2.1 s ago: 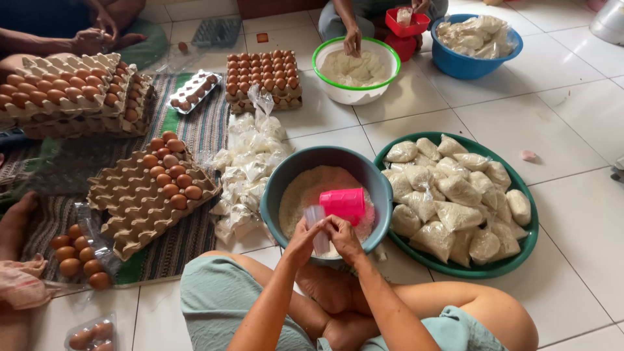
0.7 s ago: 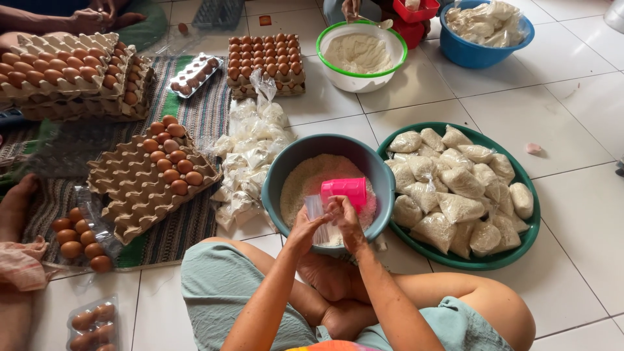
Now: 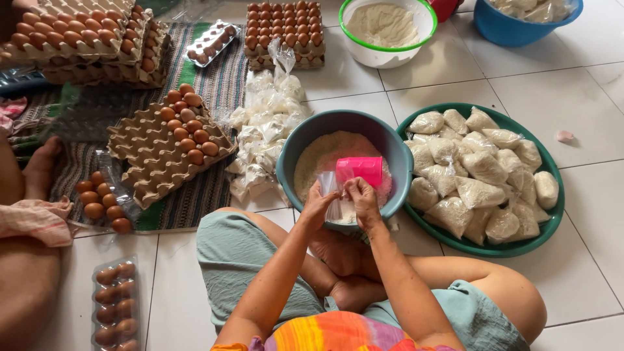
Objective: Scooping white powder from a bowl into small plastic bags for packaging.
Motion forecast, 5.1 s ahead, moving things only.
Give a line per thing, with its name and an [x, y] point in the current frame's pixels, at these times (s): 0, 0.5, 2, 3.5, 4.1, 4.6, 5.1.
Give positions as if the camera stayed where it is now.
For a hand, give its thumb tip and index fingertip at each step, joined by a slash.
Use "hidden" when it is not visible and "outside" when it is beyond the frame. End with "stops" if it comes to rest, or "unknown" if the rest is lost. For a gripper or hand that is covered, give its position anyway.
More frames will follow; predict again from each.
stack of empty plastic bags: [330, 194] [305, 196] [277, 216] stops
small clear plastic bag: [343, 191] [338, 191] [331, 187] [334, 194] [345, 198] stops
left hand: [346, 193]/[337, 184] [318, 191]/[311, 183] [323, 184]/[316, 170] [330, 189]/[326, 194] [337, 189]/[336, 192] [349, 206]/[344, 196] [335, 191]/[331, 195]
right hand: [347, 178]/[346, 185] [366, 175]/[361, 177] [341, 188]/[338, 191] [332, 200]/[341, 192] [353, 189]/[355, 194] [358, 187]/[358, 187] [345, 205]/[352, 188]

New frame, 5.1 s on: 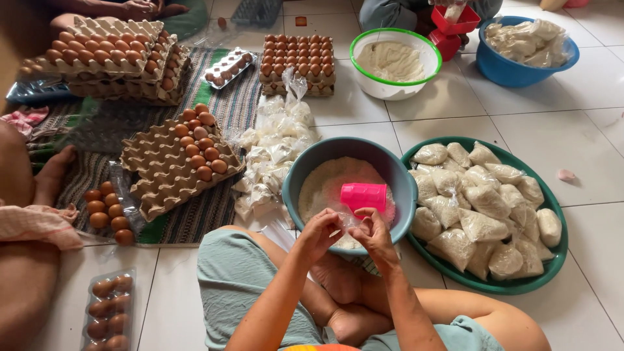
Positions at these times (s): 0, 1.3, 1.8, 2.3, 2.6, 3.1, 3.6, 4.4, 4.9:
small clear plastic bag: [349, 225] [355, 223] [352, 226] [369, 230] [380, 227] [364, 227] [364, 215] [364, 202] [366, 197]
left hand: [338, 215]/[334, 219] [359, 221]/[350, 212] [351, 221]/[346, 216] [368, 242]/[369, 230] [372, 241]/[379, 244] [348, 225]/[360, 219] [357, 214]/[364, 204] [346, 198]/[361, 188] [359, 200]/[372, 192]
right hand: [347, 229]/[355, 213] [356, 228]/[363, 217] [350, 231]/[352, 216] [365, 223]/[378, 214] [386, 220]/[388, 211] [370, 236]/[376, 214] [371, 219]/[371, 208] [371, 207]/[373, 195] [372, 194]/[383, 184]

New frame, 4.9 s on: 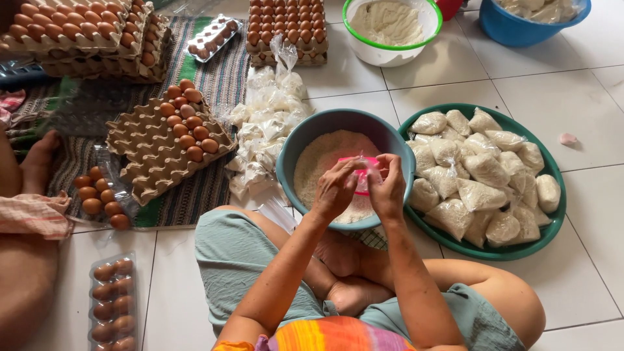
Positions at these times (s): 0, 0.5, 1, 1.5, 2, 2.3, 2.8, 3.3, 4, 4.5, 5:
pink plastic measuring cup: [360, 174] [360, 174] [360, 174] [360, 174] [360, 174] [360, 174] [360, 174] [339, 169] [337, 179] [351, 172] [332, 190]
small clear plastic bag: [362, 172] [360, 177] [359, 181] [360, 173] [352, 173] [353, 176] [321, 182] [314, 176] [302, 166] [305, 167] [308, 169]
left hand: [355, 174]/[368, 166] [344, 174]/[350, 167] [345, 172]/[356, 169] [346, 181]/[357, 160] [339, 172]/[350, 158] [338, 178]/[350, 168] [312, 181]/[312, 166] [315, 175]/[306, 161] [312, 172]/[295, 156] [314, 173]/[299, 158] [316, 175]/[303, 160]
right hand: [368, 168]/[379, 157] [368, 171]/[383, 162] [369, 178]/[367, 169] [363, 167]/[375, 154] [344, 193]/[346, 182] [350, 183]/[362, 166] [364, 185]/[379, 176] [346, 185]/[348, 172] [346, 191]/[353, 184] [351, 183]/[358, 181] [336, 208]/[338, 199]

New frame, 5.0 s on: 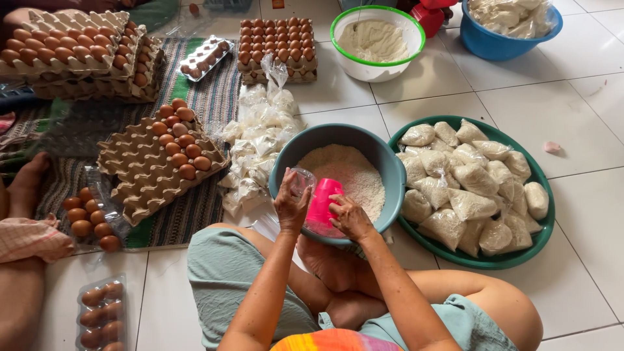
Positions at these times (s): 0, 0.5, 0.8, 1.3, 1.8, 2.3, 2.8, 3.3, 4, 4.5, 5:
pink plastic measuring cup: [325, 203] [326, 198] [321, 206] [343, 187] [361, 168] [343, 170] [341, 172] [335, 175] [336, 189] [326, 209] [350, 188]
small clear plastic bag: [300, 182] [302, 183] [302, 183] [309, 185] [326, 197] [328, 200] [327, 201] [327, 206] [314, 185] [312, 185] [320, 191]
left hand: [309, 189]/[296, 174] [310, 189]/[297, 174] [310, 188]/[297, 174] [313, 189]/[304, 174] [330, 202]/[323, 187] [333, 204]/[326, 189] [333, 204]/[324, 191] [326, 202]/[324, 191] [312, 194]/[306, 174] [312, 193]/[306, 173] [320, 196]/[318, 178]
right hand: [330, 220]/[332, 212] [330, 216]/[331, 210] [326, 221]/[331, 214] [351, 196]/[355, 194] [359, 186]/[369, 186] [346, 193]/[352, 192] [344, 196]/[349, 193] [339, 199]/[343, 196] [339, 207]/[339, 201] [334, 219]/[336, 214] [359, 197]/[363, 195]

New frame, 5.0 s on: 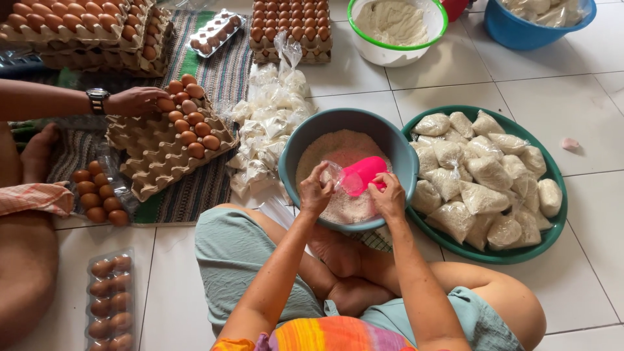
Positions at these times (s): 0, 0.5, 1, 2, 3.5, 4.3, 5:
pink plastic measuring cup: [363, 175] [348, 187] [341, 197] [350, 186] [381, 161] [368, 159] [367, 159]
small clear plastic bag: [331, 176] [330, 173] [327, 172] [329, 173] [342, 180] [344, 188] [343, 187]
left hand: [331, 182]/[329, 163] [329, 180]/[325, 160] [326, 178]/[321, 159] [327, 179]/[323, 161] [340, 186]/[336, 168] [344, 191]/[341, 172] [345, 191]/[342, 173]
right hand: [370, 185]/[375, 183] [352, 204]/[353, 198] [349, 204]/[353, 201] [353, 203]/[356, 198] [384, 177]/[390, 176] [367, 180]/[373, 180] [363, 181]/[370, 181]

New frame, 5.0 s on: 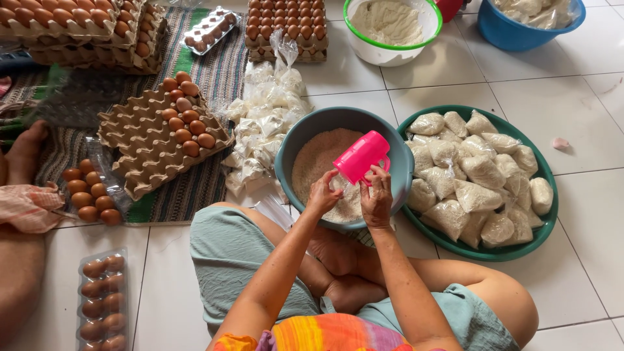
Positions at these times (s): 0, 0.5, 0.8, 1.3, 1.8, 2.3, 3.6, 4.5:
pink plastic measuring cup: [362, 157] [360, 157] [359, 158] [358, 157] [374, 160] [349, 180] [353, 177] [373, 163]
small clear plastic bag: [338, 185] [338, 185] [338, 187] [339, 187] [336, 177] [327, 172] [322, 168] [343, 179]
left hand: [341, 189]/[337, 171] [340, 189]/[336, 172] [340, 190]/[337, 173] [340, 190]/[338, 174] [334, 184]/[332, 165] [329, 179]/[323, 159] [326, 173]/[317, 154] [341, 186]/[341, 166]
right hand: [359, 179]/[365, 179] [357, 180]/[363, 179] [356, 181]/[362, 180] [355, 181]/[360, 182] [371, 176]/[378, 175] [350, 199]/[350, 194] [360, 187]/[363, 184] [375, 177]/[379, 175]

